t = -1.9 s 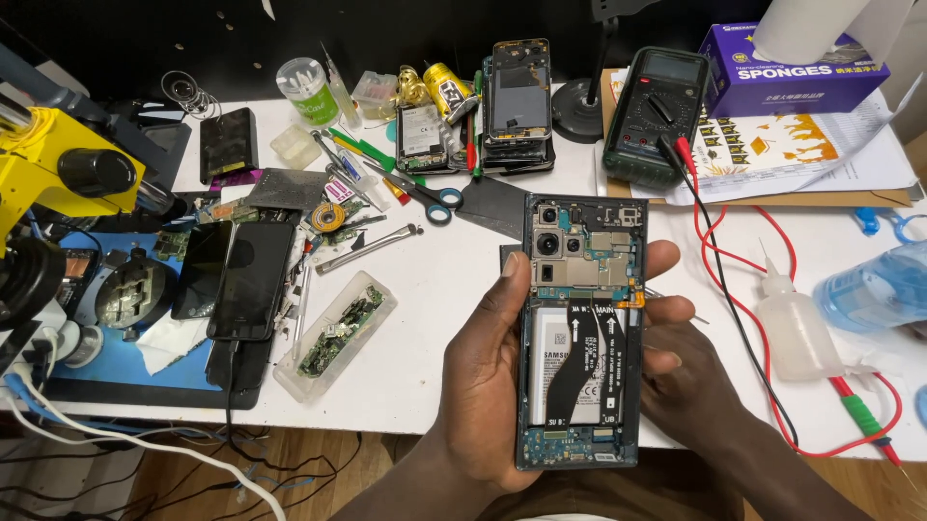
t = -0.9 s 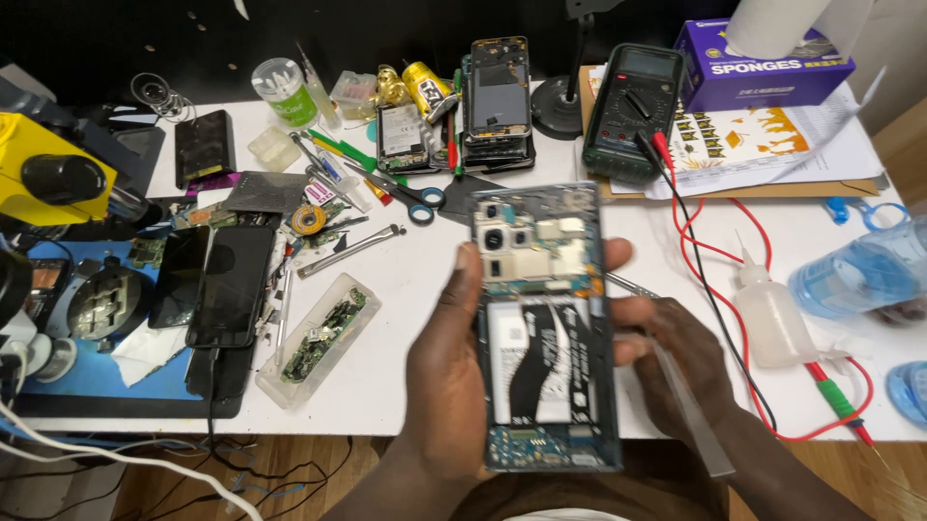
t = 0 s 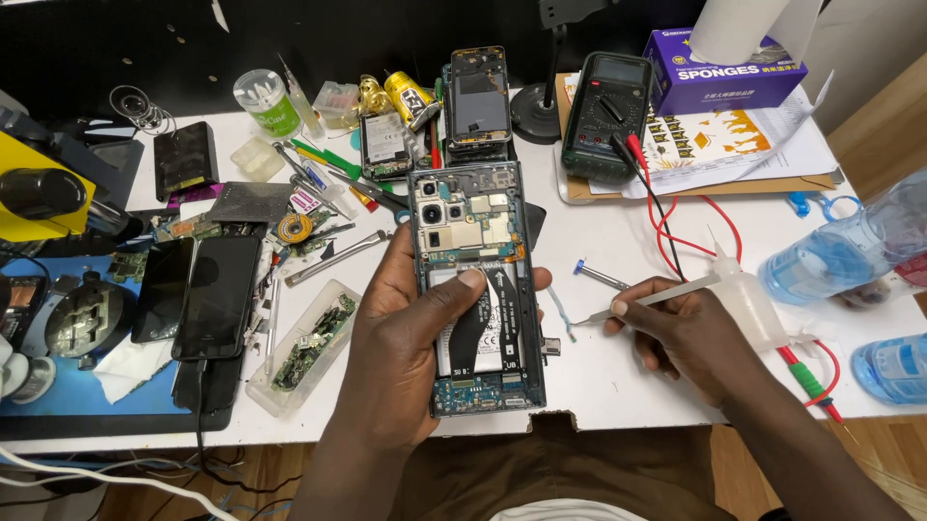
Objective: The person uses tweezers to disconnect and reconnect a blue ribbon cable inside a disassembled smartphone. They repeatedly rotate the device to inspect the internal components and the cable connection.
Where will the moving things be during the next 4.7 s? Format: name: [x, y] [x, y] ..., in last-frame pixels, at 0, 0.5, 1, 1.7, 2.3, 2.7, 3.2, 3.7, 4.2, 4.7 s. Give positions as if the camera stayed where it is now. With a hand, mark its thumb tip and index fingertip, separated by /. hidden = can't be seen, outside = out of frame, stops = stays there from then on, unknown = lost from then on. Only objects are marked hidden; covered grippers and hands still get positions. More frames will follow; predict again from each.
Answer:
opened smartphone with exposed battery and circuit board: [477, 288] [459, 290] [523, 332] [518, 323] [514, 329] [537, 319] [554, 338] [547, 369] [559, 402] [567, 412]
metal tweezers: [652, 300] [672, 283] [592, 297] [609, 310] [620, 387] [628, 442] [727, 322] [724, 415] [741, 475] [698, 451]
blue ribbon cable: [561, 313] [561, 313] [576, 316] [594, 321] [586, 331] [611, 409] [616, 365] [570, 401] [555, 480] [556, 428]
left hand: [475, 273]/[473, 213] [458, 273]/[383, 174] [522, 318]/[507, 223] [518, 318]/[495, 210] [508, 332]/[482, 215] [528, 306]/[481, 201] [551, 318]/[581, 294] [569, 347]/[593, 355] [586, 391]/[594, 407] [585, 419]/[578, 439]
right hand: [616, 303]/[616, 311] [642, 274]/[625, 306] [621, 318]/[599, 310] [629, 325]/[630, 333] [617, 335]/[600, 315] [639, 447]/[635, 411] [631, 392]/[643, 368] [609, 437]/[625, 418] outside/[765, 499] [753, 489]/[699, 464]

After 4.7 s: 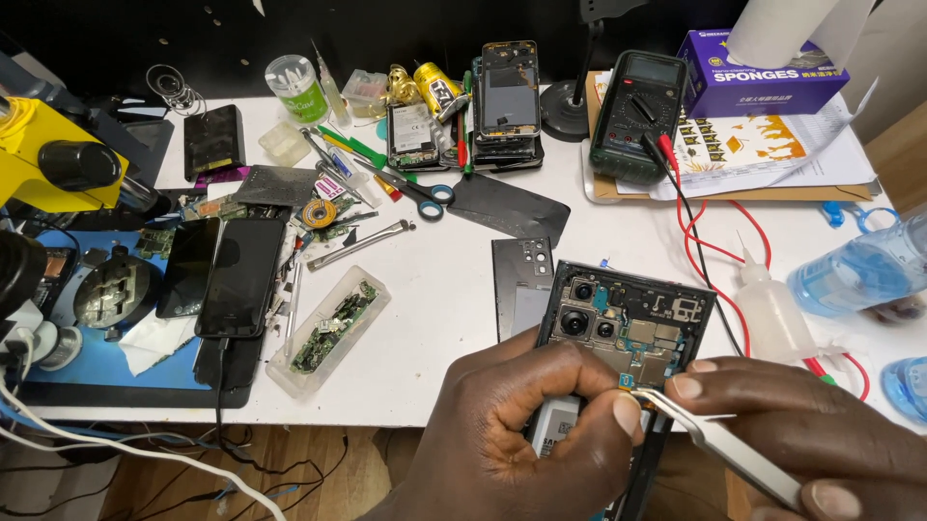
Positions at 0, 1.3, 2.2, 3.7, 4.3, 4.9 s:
metal tweezers: [731, 450] [798, 394] [848, 358] [771, 458] stops
blue ribbon cable: [632, 397] [646, 395] [640, 379] [531, 363] stops
left hand: [627, 405]/[618, 426] [642, 411]/[631, 431] [671, 395]/[673, 367] [605, 366]/[615, 393] [606, 369]/[616, 391] [610, 373]/[620, 396]
right hand: [790, 490]/[730, 464] [694, 423]/[722, 391] [729, 396]/[808, 381] [750, 468]/[738, 435] [743, 464]/[736, 434] [740, 461]/[739, 437]

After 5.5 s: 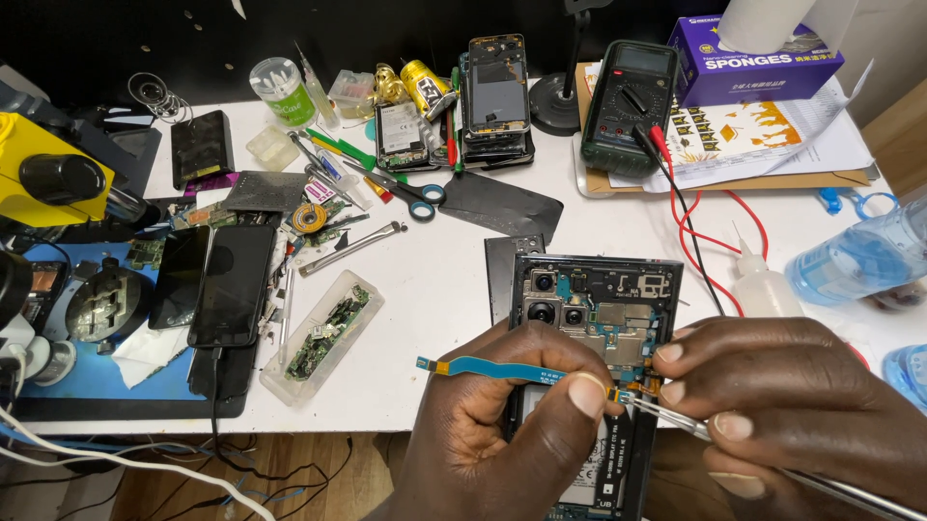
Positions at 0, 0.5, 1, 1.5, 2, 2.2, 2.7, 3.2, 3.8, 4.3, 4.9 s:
opened smartphone with exposed battery and circuit board: [588, 392] [593, 393] [620, 455] [621, 409] [613, 400] [612, 400] [607, 401] [604, 398] stops
metal tweezers: [765, 457] [790, 460] [695, 412] [795, 385] [838, 370] [826, 375] [782, 402] [803, 453] [779, 443] [777, 445] [778, 451]
blue ribbon cable: [519, 372] [527, 367] [596, 396] [670, 395] [624, 368] [606, 370] [553, 374] [526, 378] stops
left hand: [592, 376]/[607, 400] [606, 381]/[611, 402] [660, 469]/[659, 453] [679, 440]/[669, 446] [644, 373]/[669, 361] [649, 377]/[662, 368] [633, 376]/[625, 395] [610, 378]/[602, 405] [604, 375]/[605, 406] stops
right hand: [735, 459]/[729, 433] [758, 447]/[719, 406] [609, 410]/[643, 400] [685, 385]/[737, 347] [719, 374]/[790, 335] [703, 379]/[778, 345] [673, 406]/[737, 394] [769, 460]/[738, 412] [732, 449]/[719, 413] [732, 455]/[719, 417] [728, 450]/[723, 421]

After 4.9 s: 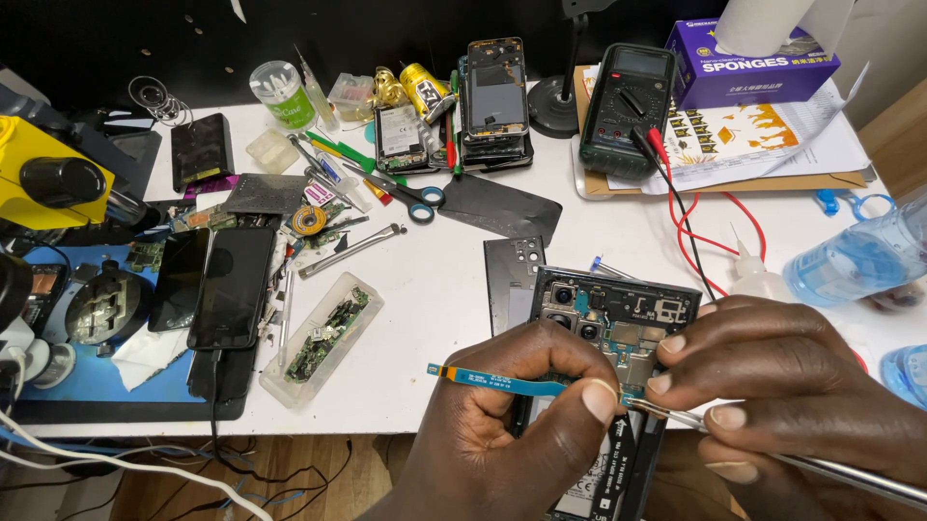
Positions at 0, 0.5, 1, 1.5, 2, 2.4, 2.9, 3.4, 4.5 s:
opened smartphone with exposed battery and circuit board: [598, 402] [587, 398] [559, 362] [583, 371] [592, 388] [585, 384] [595, 394] [594, 399] [657, 289]
metal tweezers: [775, 452] [827, 436] [651, 243] [640, 259] stops
blue ribbon cable: [524, 385] [518, 369] [526, 322] [565, 330] [625, 326] [629, 326] [635, 339] [621, 367] [692, 289]
left hand: [603, 384]/[608, 411] [600, 363]/[599, 390] [595, 323]/[599, 325] [629, 336]/[626, 341] [589, 317]/[621, 354] [596, 329]/[617, 367] [591, 319]/[635, 364] [600, 325]/[628, 350] [568, 339]/[561, 255]
right hand: [727, 452]/[721, 423] [774, 441]/[758, 397] [682, 274]/[704, 271] [655, 363]/[652, 325] [693, 338]/[682, 325] [677, 335]/[690, 297] [686, 339]/[671, 326] [669, 330]/[657, 332] [768, 285]/[746, 268]

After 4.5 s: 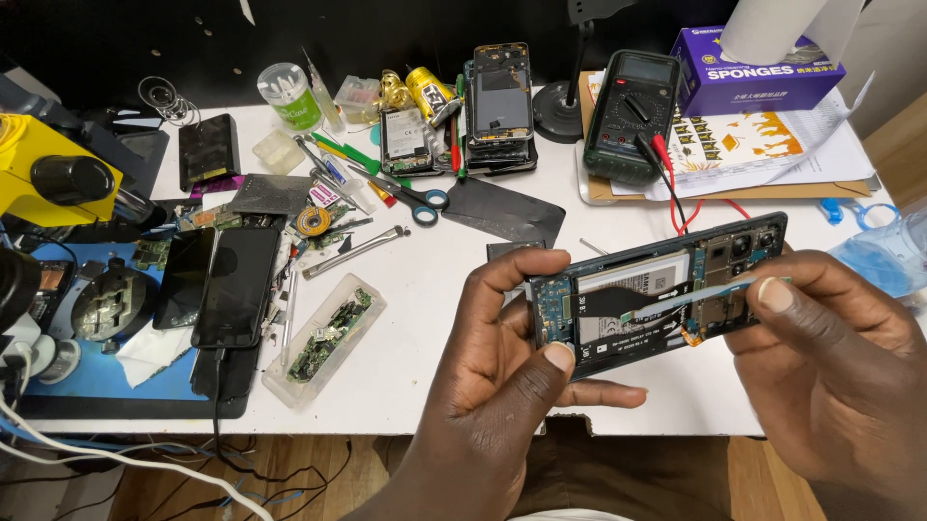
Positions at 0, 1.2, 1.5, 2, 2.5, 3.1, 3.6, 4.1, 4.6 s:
opened smartphone with exposed battery and circuit board: [656, 297] [697, 325] [708, 329] [736, 347] [757, 356] [762, 362] [755, 361] [733, 355] [652, 312]
blue ribbon cable: [692, 297] [697, 375] [693, 386] [694, 405] [701, 420] [705, 420] [695, 419] [680, 411] [602, 314]
left hand: [566, 346]/[561, 261] [602, 403]/[601, 385] [589, 410]/[603, 405] [612, 431]/[627, 420] [621, 438]/[636, 425] [628, 445]/[644, 433] [595, 450]/[631, 427] [567, 439]/[598, 410] [521, 333]/[534, 297]
right hand: [768, 294]/[746, 277] [765, 374]/[751, 352] [748, 385]/[747, 363] [746, 387]/[745, 370] [743, 392]/[746, 381] [751, 397]/[750, 379] [750, 407]/[740, 380] [718, 411]/[737, 382] [717, 355]/[790, 296]

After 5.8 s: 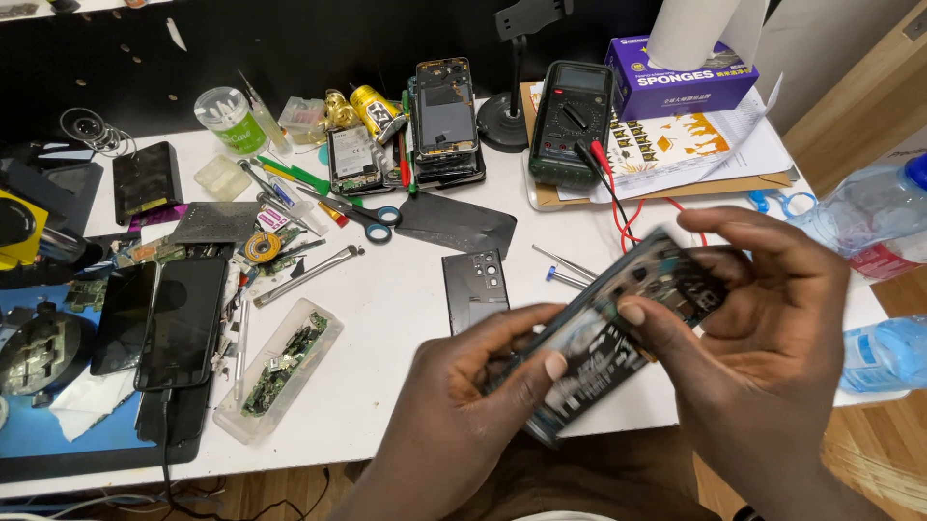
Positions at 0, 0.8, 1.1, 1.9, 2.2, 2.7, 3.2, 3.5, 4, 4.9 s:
opened smartphone with exposed battery and circuit board: [608, 333] [612, 360] [618, 370] [623, 376] [633, 381] [635, 398] [626, 391] [606, 371] [581, 362] [568, 360]
left hand: [561, 361]/[566, 321] [558, 370]/[582, 330] [555, 377]/[584, 344] [556, 382]/[592, 374] [556, 385]/[595, 368] [561, 393]/[601, 351] [555, 390]/[592, 353] [552, 374]/[581, 348] [546, 365]/[572, 336] [558, 366]/[562, 332]
right hand: [628, 311]/[736, 239] [602, 386]/[721, 276] [606, 403]/[734, 299] [599, 419]/[734, 329] [594, 422]/[740, 330] [605, 433]/[736, 350] [591, 420]/[729, 362] [581, 410]/[701, 330] [581, 397]/[656, 271] [589, 374]/[582, 311]

